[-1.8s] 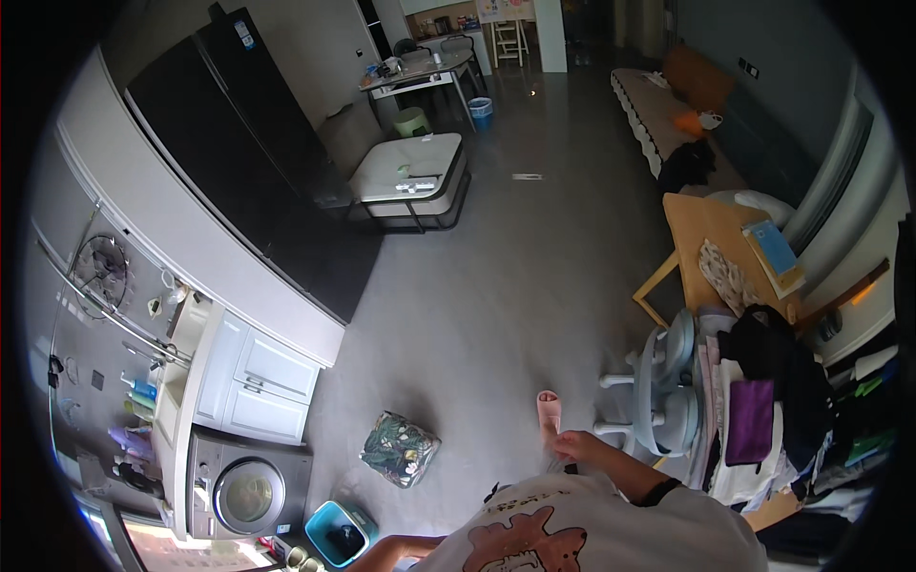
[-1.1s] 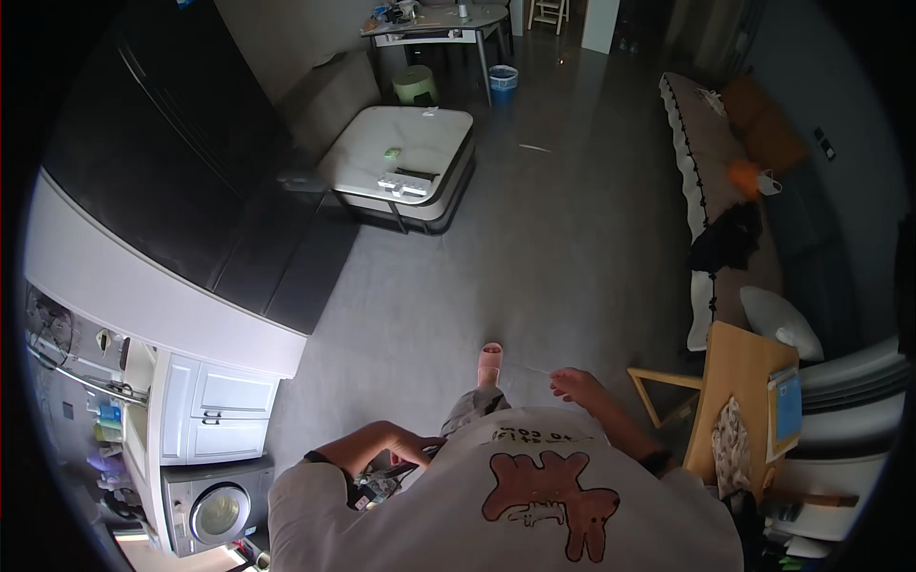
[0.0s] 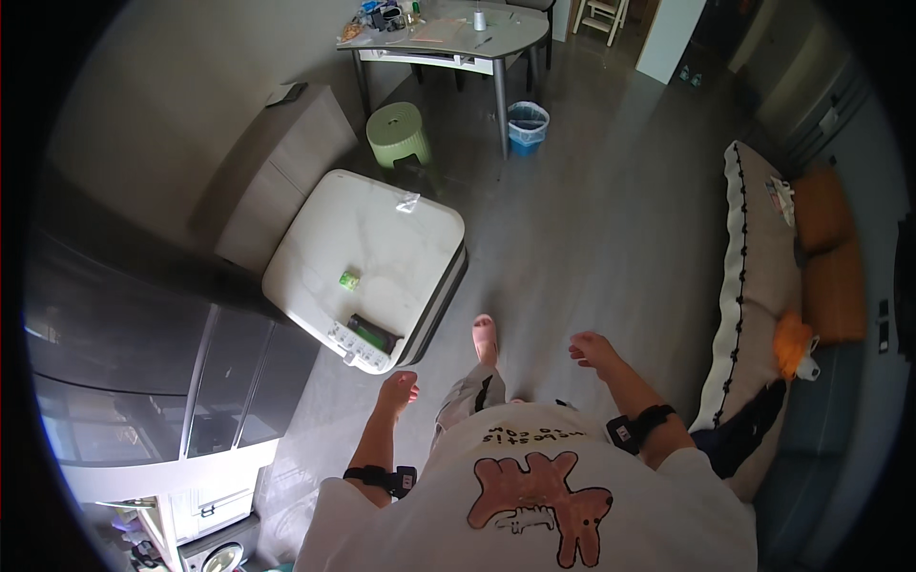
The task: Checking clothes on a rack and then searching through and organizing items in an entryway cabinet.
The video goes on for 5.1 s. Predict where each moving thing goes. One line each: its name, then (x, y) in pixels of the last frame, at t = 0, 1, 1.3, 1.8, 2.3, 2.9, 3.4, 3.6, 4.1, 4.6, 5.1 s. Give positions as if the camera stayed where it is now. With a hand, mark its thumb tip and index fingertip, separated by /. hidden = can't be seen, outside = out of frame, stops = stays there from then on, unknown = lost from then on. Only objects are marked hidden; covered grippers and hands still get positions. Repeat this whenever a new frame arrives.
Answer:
green plastic stool: (396, 129) (396, 129) (393, 130) (398, 135) (451, 133) (582, 116) (684, 123) (700, 119) (728, 96) (735, 81) (735, 64)
left hand: (417, 375)/(417, 377) (380, 201)/(385, 203) (407, 192)/(413, 193) (424, 191)/(430, 195) (426, 188)/(431, 193) (515, 137)/(516, 146) (645, 104)/(645, 126) (666, 95)/(670, 113) (707, 77)/(708, 93) (713, 64)/(712, 76) (715, 53)/(715, 61)
right hand: (572, 338)/(571, 341) (416, 139)/(417, 143) (397, 146)/(399, 142) (399, 150)/(401, 143) (457, 151)/(457, 144) (587, 143)/(585, 137) (678, 140)/(681, 135) (691, 133)/(696, 131) (721, 108)/(725, 113) (732, 88)/(733, 89) (734, 70)/(735, 71)

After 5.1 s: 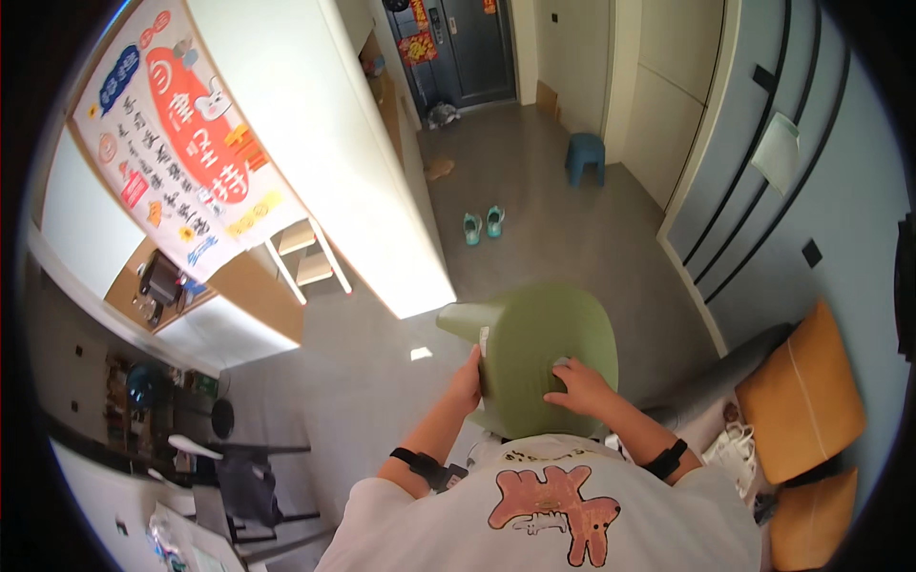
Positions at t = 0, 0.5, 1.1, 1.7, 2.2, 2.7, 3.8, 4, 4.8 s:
green plastic stool: (544, 359) (548, 236) (548, 158) (536, 124) (533, 107) (549, 105) (493, 164) (482, 191) (487, 221)
left hand: (475, 347)/(491, 351) (497, 230)/(496, 236) (433, 169)/(413, 160) (408, 170)/(385, 161) (408, 171)/(379, 163) unknown
right hand: (546, 402)/(552, 374) (549, 255)/(558, 245) (553, 165)/(558, 163) (544, 127)/(549, 130) (540, 108)/(544, 112) (554, 107)/(560, 109) (497, 163)/(499, 168) (488, 189)/(489, 192) (489, 224)/(490, 225)

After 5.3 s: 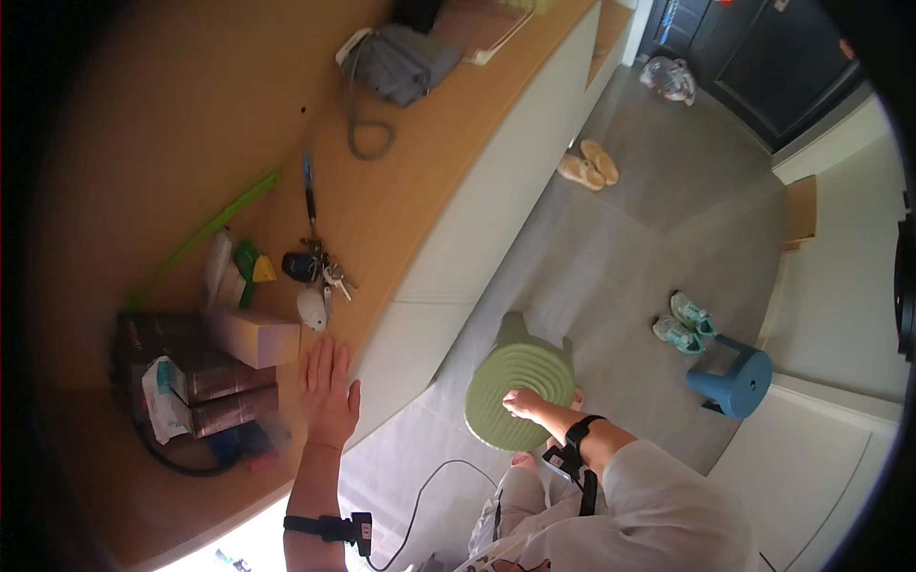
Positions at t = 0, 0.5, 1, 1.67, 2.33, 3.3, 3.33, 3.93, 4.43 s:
blue and pink wipes pack: outside outside outside outside outside (390, 71) (383, 40) stops
left hand: (356, 383)/(343, 346) (360, 367)/(346, 325) (397, 376)/(342, 340) (584, 60)/(561, 57) outside (336, 173)/(310, 172) (348, 150)/(321, 149) (425, 90)/(396, 75) (416, 88)/(397, 69)
right hand: (504, 402)/(505, 405) (599, 374)/(595, 372) (660, 290)/(651, 293) (700, 98)/(683, 101) outside outside stops

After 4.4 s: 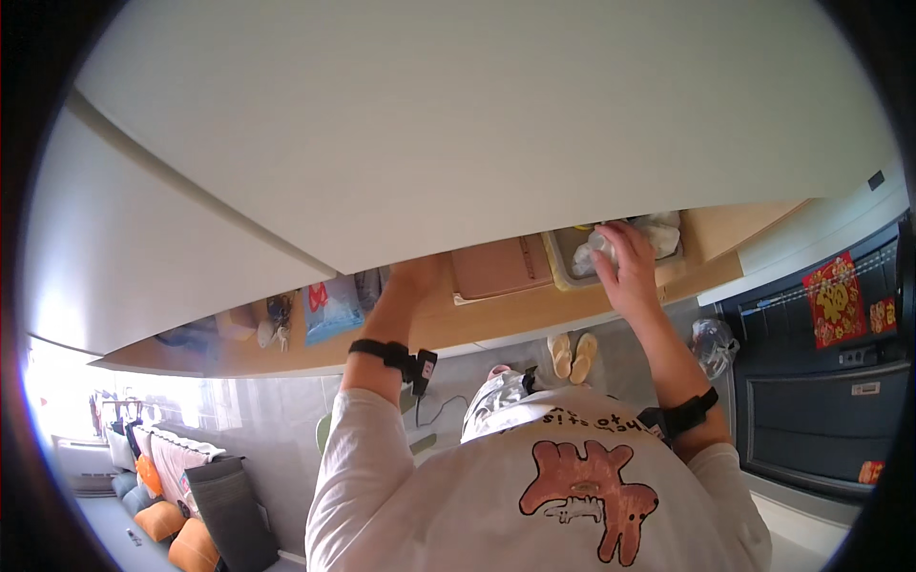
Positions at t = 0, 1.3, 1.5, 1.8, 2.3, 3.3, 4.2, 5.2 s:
black folded umbrella: hidden (456, 225) (434, 241) (438, 245) (448, 252) stops
green spray can: (606, 98) (606, 98) (606, 98) (606, 98) (606, 98) (630, 139) (481, 198) (545, 187)
crumpled white plastic bag: (591, 255) (594, 253) (596, 253) (596, 255) (612, 249) (594, 242) stops
left hand: (437, 244)/(441, 214) (460, 245)/(426, 197) (436, 273)/(399, 234) (478, 236)/(467, 195) (602, 270)/(606, 234) (595, 111)/(565, 76) (445, 161)/(421, 136) (611, 113)/(597, 84)
right hand: (600, 254)/(605, 230) (592, 269)/(602, 228) (591, 269)/(602, 228) (595, 274)/(604, 231) (626, 290)/(633, 256) (639, 250)/(647, 234) (642, 249)/(645, 226) (640, 250)/(646, 225)

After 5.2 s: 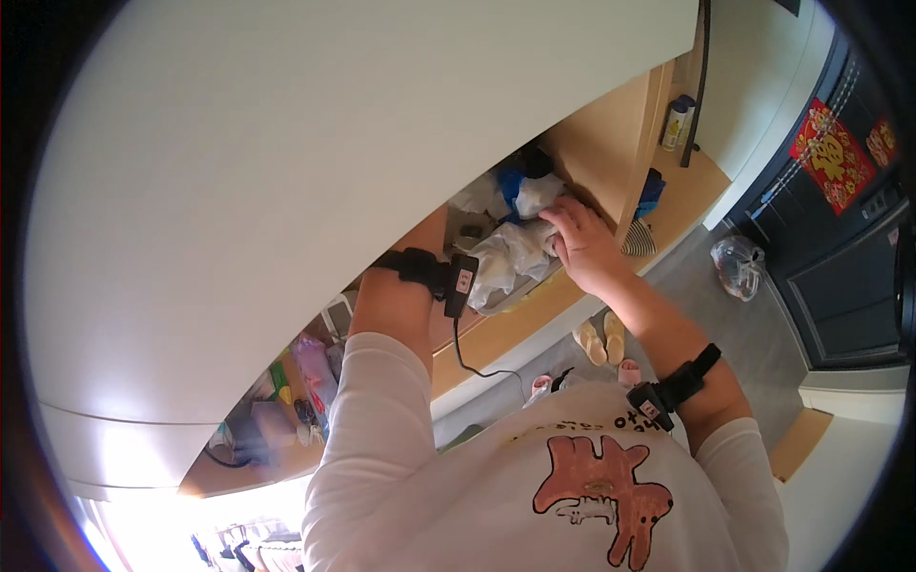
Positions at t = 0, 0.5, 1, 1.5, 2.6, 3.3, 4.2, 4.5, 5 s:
dark bottle with white label: hidden hidden (394, 288) (378, 275) stops
black cloth bundle: (530, 160) (530, 160) (530, 160) (530, 160) (459, 169) (359, 227) (412, 305) (425, 323) (425, 323)
grey basket lid: (494, 236) (494, 236) (494, 236) (494, 236) (494, 236) (494, 236) (494, 236) (490, 226) (504, 219)
crumpled white plastic bag: (504, 260) (504, 260) (504, 260) (504, 260) (504, 260) (504, 260) (504, 260) (516, 244) (510, 235)
left hand: (466, 124)/(442, 106) (381, 223)/(365, 209) (380, 274)/(372, 274) (453, 197)/(418, 172) (402, 141)/(402, 128) (296, 244)/(292, 222) (441, 308)/(422, 287) (520, 301)/(512, 267) (508, 287)/(503, 272)
right hand: (558, 239)/(547, 214) (558, 238)/(546, 212) (559, 239)/(548, 213) (555, 239)/(548, 212) (543, 242)/(537, 213) (546, 241)/(539, 214) (562, 235)/(551, 211) (547, 222)/(540, 186) (586, 261)/(582, 244)

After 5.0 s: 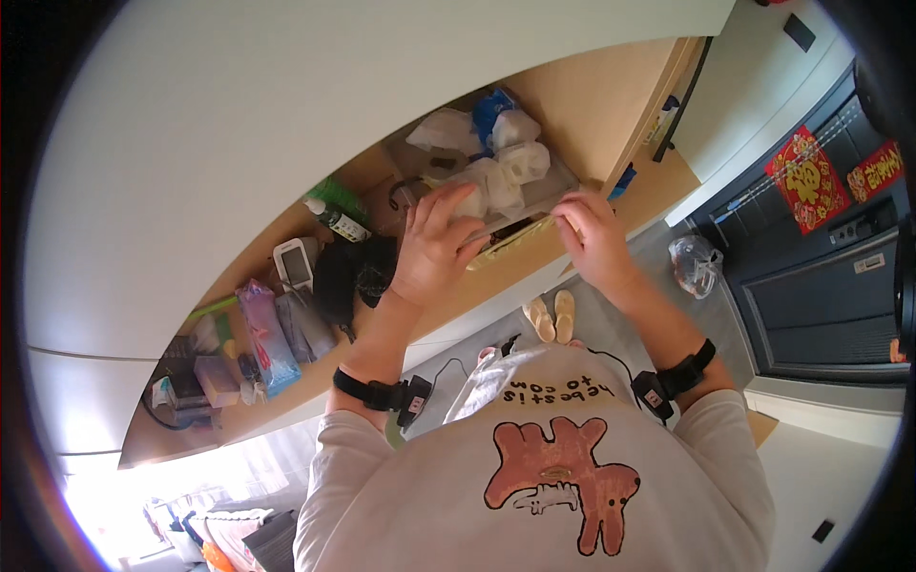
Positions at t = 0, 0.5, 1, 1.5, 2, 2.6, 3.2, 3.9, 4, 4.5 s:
grey basket lid: (484, 172) (489, 136) (489, 129) (485, 135) (493, 135) (492, 131) (471, 143) stops
crumpled white plastic bag: (487, 189) (437, 128) (441, 128) (440, 140) (449, 139) (440, 116) (434, 127) stops
clear plastic packets: hidden (465, 221) (455, 221) (474, 190) (467, 206) (475, 207) (475, 207) (475, 207) (475, 207) (462, 197)
left hand: (478, 242)/(475, 226) (448, 179)/(437, 166) (446, 174)/(436, 160) (453, 178)/(441, 162) (454, 181)/(441, 165) (445, 174)/(435, 161) (422, 184)/(415, 173) (420, 185)/(416, 175) (420, 185)/(417, 174) (414, 189)/(411, 179)
right hand: (560, 226)/(559, 208) (535, 237)/(534, 224) (472, 232)/(465, 191) (482, 191)/(480, 159) (476, 203)/(481, 186) (489, 160)/(509, 146) (423, 206)/(418, 202) (479, 189)/(479, 180) (466, 194)/(466, 185) (443, 226)/(447, 196)

